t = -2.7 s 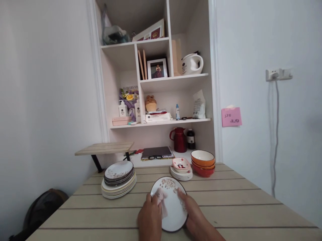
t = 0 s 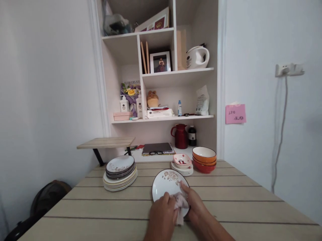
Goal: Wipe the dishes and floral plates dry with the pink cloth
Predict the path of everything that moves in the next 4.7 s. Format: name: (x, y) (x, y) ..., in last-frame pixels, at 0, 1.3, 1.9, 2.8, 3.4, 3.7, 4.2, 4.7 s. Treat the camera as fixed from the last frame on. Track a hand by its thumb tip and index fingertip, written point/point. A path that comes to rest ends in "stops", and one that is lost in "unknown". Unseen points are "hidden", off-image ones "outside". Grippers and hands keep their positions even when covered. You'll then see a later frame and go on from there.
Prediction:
white floral plate with dark rim: (171, 194) (167, 198) (170, 195) (164, 206) (169, 197) (166, 204) (172, 195) (168, 200)
pale pink cloth: (180, 205) (175, 198) (178, 203) (156, 190) (180, 202) (166, 189) (170, 195) (159, 190)
left hand: (174, 210)/(176, 203) (168, 206)/(172, 198) (171, 208)/(174, 188) (152, 193)/(153, 179) (170, 212)/(182, 194) (156, 198)/(162, 188) (165, 204)/(171, 190) (153, 198)/(157, 189)
right hand: (177, 181)/(173, 185) (174, 182)/(170, 187) (178, 180)/(172, 185) (172, 183)/(162, 188) (178, 179)/(170, 187) (173, 182)/(165, 189) (180, 179)/(171, 184) (175, 183)/(168, 186)

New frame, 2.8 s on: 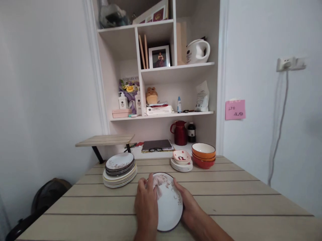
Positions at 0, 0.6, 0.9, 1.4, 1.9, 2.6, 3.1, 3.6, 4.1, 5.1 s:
white floral plate with dark rim: (164, 202) (169, 193) (166, 199) (171, 191) (168, 196) (168, 195) (167, 196) (165, 198) (166, 198) (163, 203)
pale pink cloth: (156, 186) (179, 198) (166, 185) (170, 190) (159, 186) (164, 189) (157, 186) (168, 188) (155, 185) (154, 186)
left hand: (152, 189)/(153, 176) (170, 207)/(181, 190) (156, 194)/(162, 184) (164, 200)/(171, 186) (153, 194)/(157, 185) (158, 197)/(163, 185) (152, 195)/(154, 185) (161, 196)/(165, 187) (151, 193)/(152, 186) (150, 188)/(150, 183)
right hand: (172, 179)/(161, 185) (177, 175)/(169, 183) (173, 178)/(164, 185) (179, 175)/(170, 180) (175, 179)/(167, 182) (175, 178)/(168, 182) (174, 179)/(167, 182) (172, 180)/(166, 185) (172, 180)/(166, 185) (168, 183)/(162, 188)

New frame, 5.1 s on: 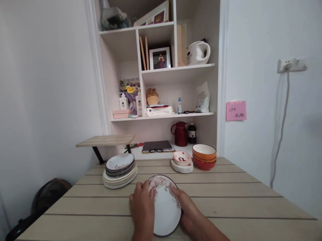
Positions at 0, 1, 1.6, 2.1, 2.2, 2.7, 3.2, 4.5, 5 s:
white floral plate with dark rim: (163, 205) (170, 192) (173, 188) (164, 199) (163, 203) (174, 187) (166, 195) stops
pale pink cloth: (153, 187) (171, 190) (175, 190) (175, 196) (168, 190) (168, 188) (175, 192) (163, 188) (180, 200)
left hand: (150, 189)/(150, 184) (169, 205)/(168, 180) (165, 201)/(174, 184) (163, 197)/(173, 187) (158, 194)/(165, 183) (163, 198)/(166, 184) (166, 195)/(171, 184) (162, 195)/(160, 185) (171, 206)/(182, 193)
right hand: (168, 184)/(162, 189) (179, 178)/(170, 182) (182, 175)/(173, 177) (172, 179)/(165, 185) (170, 181)/(165, 186) (183, 175)/(175, 176) (175, 178)/(167, 184) stops

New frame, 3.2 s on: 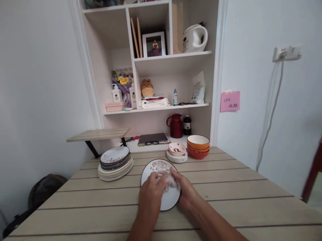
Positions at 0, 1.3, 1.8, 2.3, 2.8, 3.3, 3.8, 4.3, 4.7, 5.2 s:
pale pink cloth: (169, 181) (158, 178) (174, 188) (155, 176) (172, 184) (170, 183) (169, 181) (170, 181) (171, 184) (153, 172)
left hand: (160, 184)/(166, 174) (156, 185)/(155, 176) (165, 194)/(176, 182) (149, 183)/(152, 170) (165, 192)/(170, 179) (161, 194)/(172, 177) (161, 191)/(167, 173) (167, 194)/(175, 183) (171, 191)/(177, 185) (147, 180)/(151, 170)

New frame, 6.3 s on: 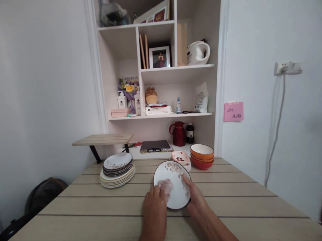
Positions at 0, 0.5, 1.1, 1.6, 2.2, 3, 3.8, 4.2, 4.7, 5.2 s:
white floral plate with dark rim: (172, 185) (164, 195) (174, 183) (174, 187) (164, 198) (168, 193) (160, 203) (169, 187) stops
pale pink cloth: (166, 187) (155, 181) (176, 193) (156, 180) (167, 196) (158, 183) (166, 184) (160, 181) (173, 186) (162, 179)
left hand: (161, 197)/(164, 186) (151, 189)/(152, 179) (176, 200)/(182, 193) (154, 184)/(154, 176) (167, 190)/(163, 185) (157, 194)/(158, 181) (162, 191)/(167, 183) (156, 193)/(162, 182) (166, 199)/(175, 187) (154, 191)/(161, 177)
right hand: (180, 174)/(174, 174) (171, 178)/(165, 180) (185, 168)/(173, 170) (184, 173)/(173, 174) (174, 177)/(164, 183) (177, 177)/(166, 179) (169, 179)/(159, 185) (180, 173)/(170, 175) stops

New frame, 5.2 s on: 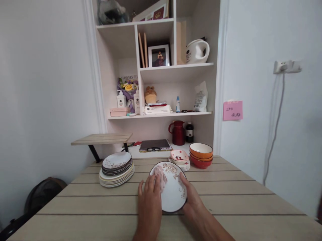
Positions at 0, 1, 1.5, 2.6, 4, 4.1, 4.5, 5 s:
white floral plate with dark rim: (168, 187) (170, 184) (161, 196) (172, 181) (163, 195) (161, 198) (171, 184) (163, 195)
pale pink cloth: (160, 177) (180, 191) (164, 178) (170, 183) (168, 184) (165, 180) (165, 183) (168, 182)
left hand: (153, 190)/(160, 176) (174, 206)/(185, 196) (158, 186)/(163, 177) (163, 195)/(171, 180) (162, 191)/(168, 181) (157, 189)/(163, 178) (158, 192)/(164, 180) (157, 191)/(166, 180)
right hand: (177, 173)/(168, 175) (180, 171)/(171, 176) (171, 176)/(161, 179) (184, 169)/(175, 169) (171, 177)/(163, 180) (170, 178)/(161, 180) (182, 171)/(173, 171) (172, 176)/(163, 179)

